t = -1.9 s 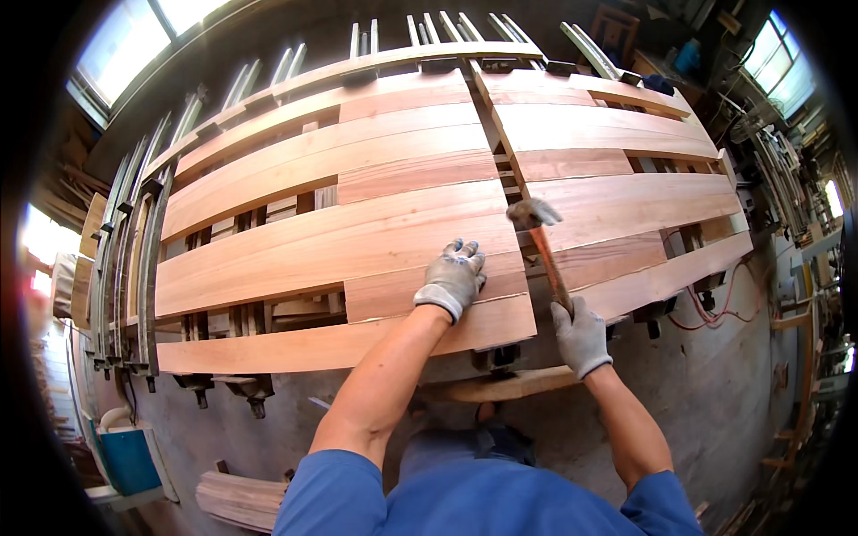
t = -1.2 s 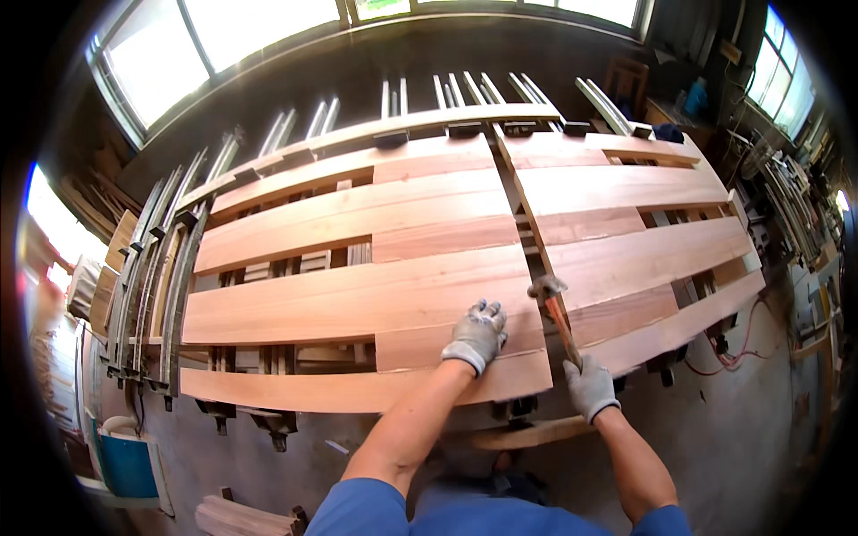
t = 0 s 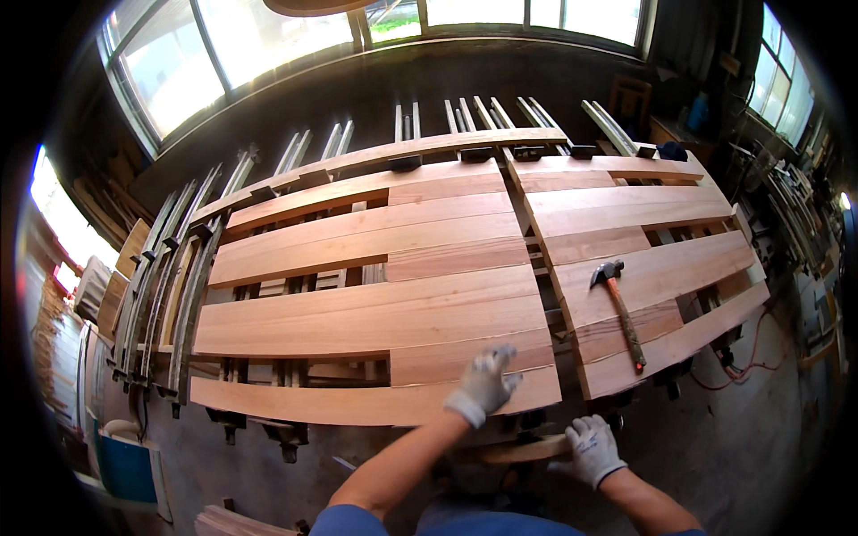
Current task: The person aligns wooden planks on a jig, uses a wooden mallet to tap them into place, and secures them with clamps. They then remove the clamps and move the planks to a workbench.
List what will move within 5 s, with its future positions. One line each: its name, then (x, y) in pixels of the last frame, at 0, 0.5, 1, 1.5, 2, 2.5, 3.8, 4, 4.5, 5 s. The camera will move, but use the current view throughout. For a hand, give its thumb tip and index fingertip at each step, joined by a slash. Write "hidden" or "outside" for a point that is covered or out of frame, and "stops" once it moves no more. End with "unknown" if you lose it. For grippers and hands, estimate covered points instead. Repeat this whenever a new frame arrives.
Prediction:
wooden clamp-turning handle: (516, 452) (527, 451) (524, 454) (523, 453) (512, 460) (514, 462) (511, 474) (512, 469) (525, 450) (523, 459)
left hand: (518, 376)/(512, 353) (492, 466)/(487, 437) (479, 461)/(478, 458) (484, 466)/(478, 455) (475, 468)/(459, 452) (472, 467)/(469, 451) (538, 475)/(544, 457) (556, 467)/(559, 451) (571, 469)/(580, 450) (563, 470)/(574, 453)
right hand: (556, 461)/(568, 429) (569, 458)/(576, 437) (558, 459)/(563, 443) (551, 456)/(554, 434) (572, 431)/(571, 433) (573, 423)/(568, 431) (496, 444)/(488, 452) (493, 438)/(485, 445) (506, 430)/(494, 437) (497, 415)/(486, 421)

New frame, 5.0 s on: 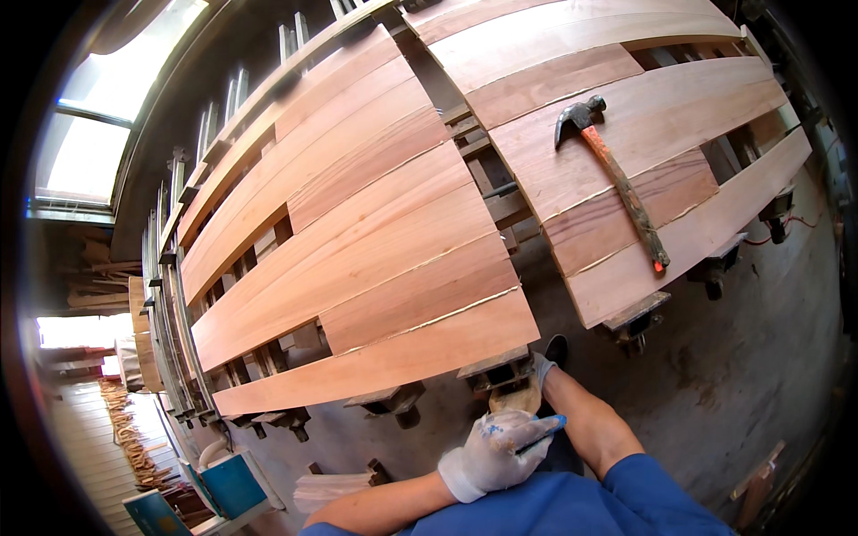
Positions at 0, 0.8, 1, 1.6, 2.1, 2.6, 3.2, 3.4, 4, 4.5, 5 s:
wooden clamp-turning handle: (516, 399) (513, 409) (512, 400) (499, 429) (419, 425) (429, 426) (436, 423) (438, 423) (435, 415) (437, 415) (437, 426)
left hand: (545, 441)/(558, 421) (603, 405)/(614, 379) (608, 410)/(615, 376) (458, 474)/(451, 444) (367, 449)/(352, 426) (379, 457)/(360, 438) (379, 462)/(361, 444) (384, 461)/(365, 444) (384, 457)/(371, 436) (384, 455)/(392, 441) (415, 451)/(419, 436)
right hand: (501, 321)/(491, 329) (483, 344)/(472, 354) (491, 348)/(480, 357) (524, 381)/(504, 390) (500, 377)/(507, 384) (498, 368)/(499, 380) (497, 364)/(496, 372) (500, 362)/(499, 371) (487, 356)/(488, 368) (484, 364)/(485, 376) (480, 374)/(479, 386)

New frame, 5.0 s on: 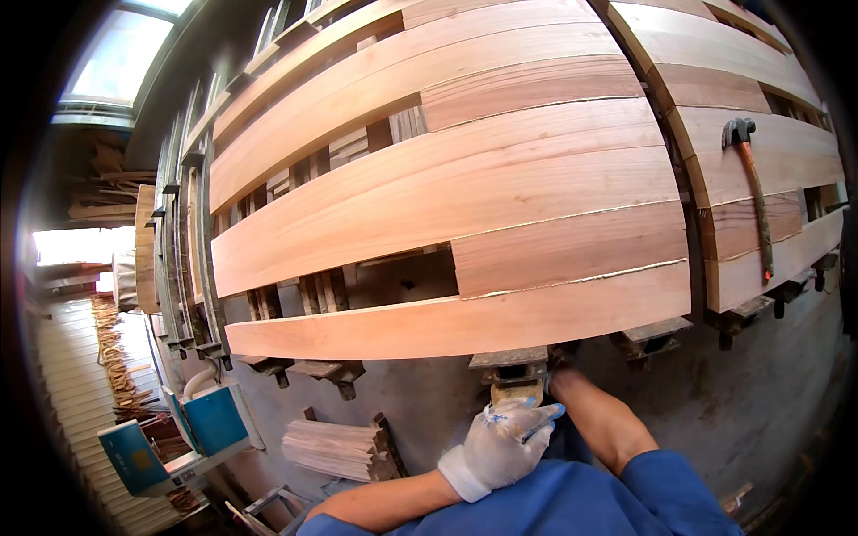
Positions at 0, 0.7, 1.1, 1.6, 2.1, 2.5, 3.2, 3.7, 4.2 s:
wooden clamp-turning handle: (517, 395) (509, 391) (520, 371) (529, 384) (545, 371) (541, 377) (536, 374) (526, 374) (603, 394)
left hand: (547, 427)/(556, 410) (599, 400)/(607, 383) (626, 408)/(625, 368) (499, 394)/(483, 358) (521, 364)/(530, 342) (513, 367)/(524, 356) (481, 379)/(482, 363) (479, 383)/(477, 362) (551, 400)/(551, 373)
right hand: (547, 344)/(540, 356) (543, 351)/(537, 362) (583, 350)/(580, 356) (546, 431)/(560, 395) (576, 393)/(583, 384) (573, 400)/(580, 387) (587, 395)/(598, 365) (589, 378)/(588, 361) (662, 404)/(660, 392)

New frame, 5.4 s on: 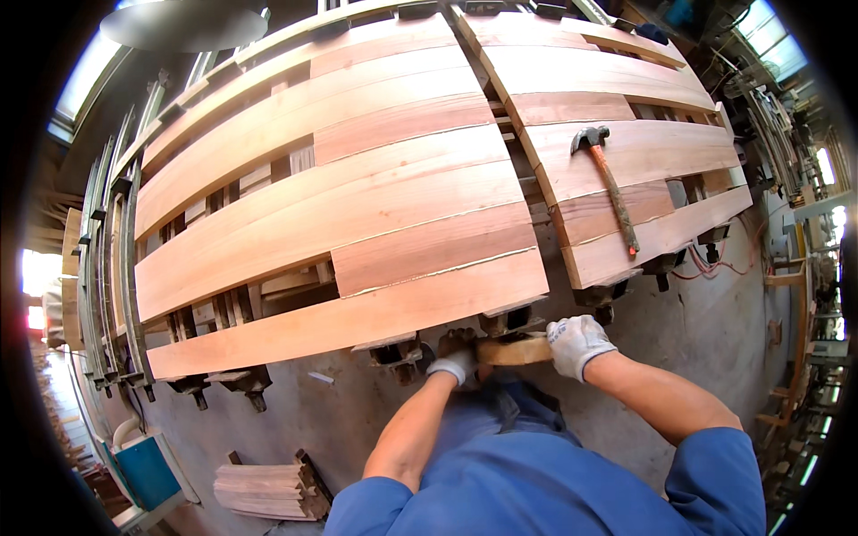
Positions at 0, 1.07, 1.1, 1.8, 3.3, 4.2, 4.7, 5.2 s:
wooden clamp-turning handle: (513, 351) (499, 338) (500, 337) (497, 348) (486, 352) (487, 349) (486, 354) (485, 363)
left hand: (476, 354)/(472, 339) (456, 357)/(444, 339) (458, 357)/(445, 341) (453, 362)/(448, 356) (444, 370)/(437, 352) (444, 369)/(435, 360) (444, 375)/(433, 362) (448, 382)/(438, 376)
right hand: (561, 349)/(560, 337) (549, 345)/(548, 322) (549, 345)/(549, 323) (550, 348)/(550, 334) (541, 351)/(536, 330) (527, 345)/(522, 327) (530, 350)/(524, 331) (516, 356)/(512, 335)

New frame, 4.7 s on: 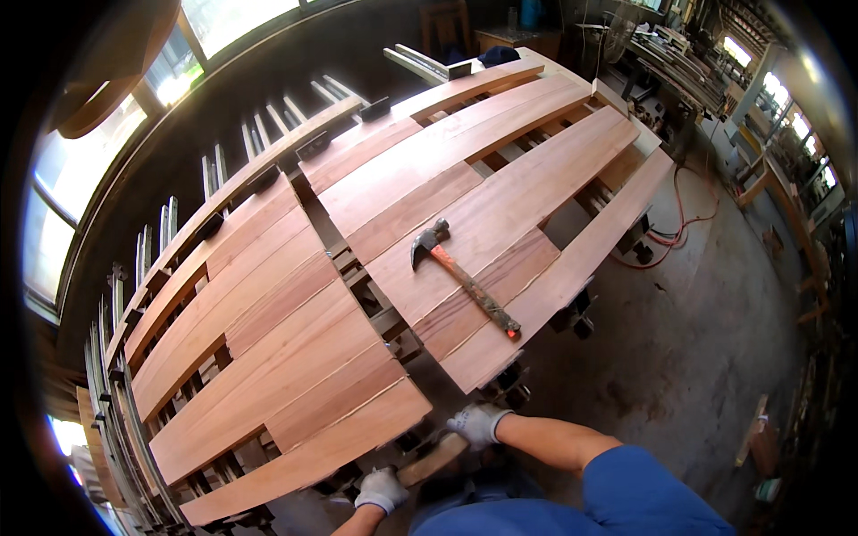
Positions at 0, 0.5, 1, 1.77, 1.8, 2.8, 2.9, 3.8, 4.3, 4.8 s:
wooden clamp-turning handle: (432, 460) (433, 468) (436, 464) (428, 462) (427, 462) (439, 481) (439, 483) (395, 507) (388, 499) (391, 496)
left hand: (402, 486)/(393, 477) (398, 494)/(392, 489) (398, 492)/(393, 488) (401, 501)/(372, 481) (399, 500)/(372, 481) (391, 498)/(382, 493) (395, 499)/(384, 495) (349, 529)/(343, 523) (334, 501)/(336, 498) (339, 490)/(342, 491)
right hand: (469, 446)/(459, 430) (467, 450)/(456, 434) (469, 447)/(460, 429) (477, 410)/(482, 398) (473, 407)/(481, 397) (479, 423)/(482, 413) (475, 421)/(479, 412) (446, 446)/(449, 452) (439, 451)/(446, 453) (438, 453)/(447, 456)

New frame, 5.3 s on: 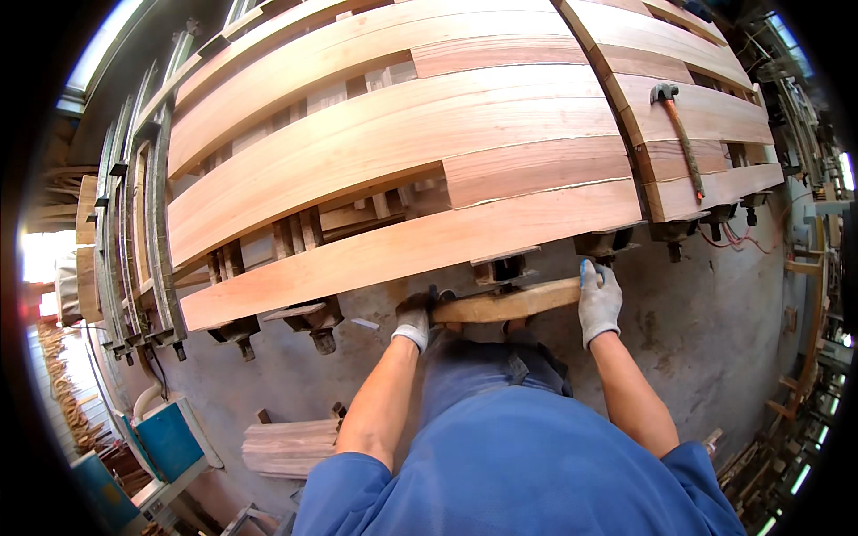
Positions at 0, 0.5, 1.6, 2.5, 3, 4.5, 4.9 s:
wooden clamp-turning handle: (507, 304) (487, 307) (483, 287) (458, 346) (266, 396) (212, 261) (210, 261)
left hand: (437, 298)/(434, 299) (437, 302)/(436, 301) (420, 363)/(424, 370) (409, 439)/(414, 438) (365, 440)/(368, 438) (224, 330)/(228, 329) (230, 330)/(235, 334)
right hand: (586, 264)/(592, 269) (539, 270)/(552, 277) (539, 251)/(551, 254) (511, 358)/(512, 330) (318, 415)/(302, 386) (220, 309)/(233, 301) (219, 311)/(234, 300)

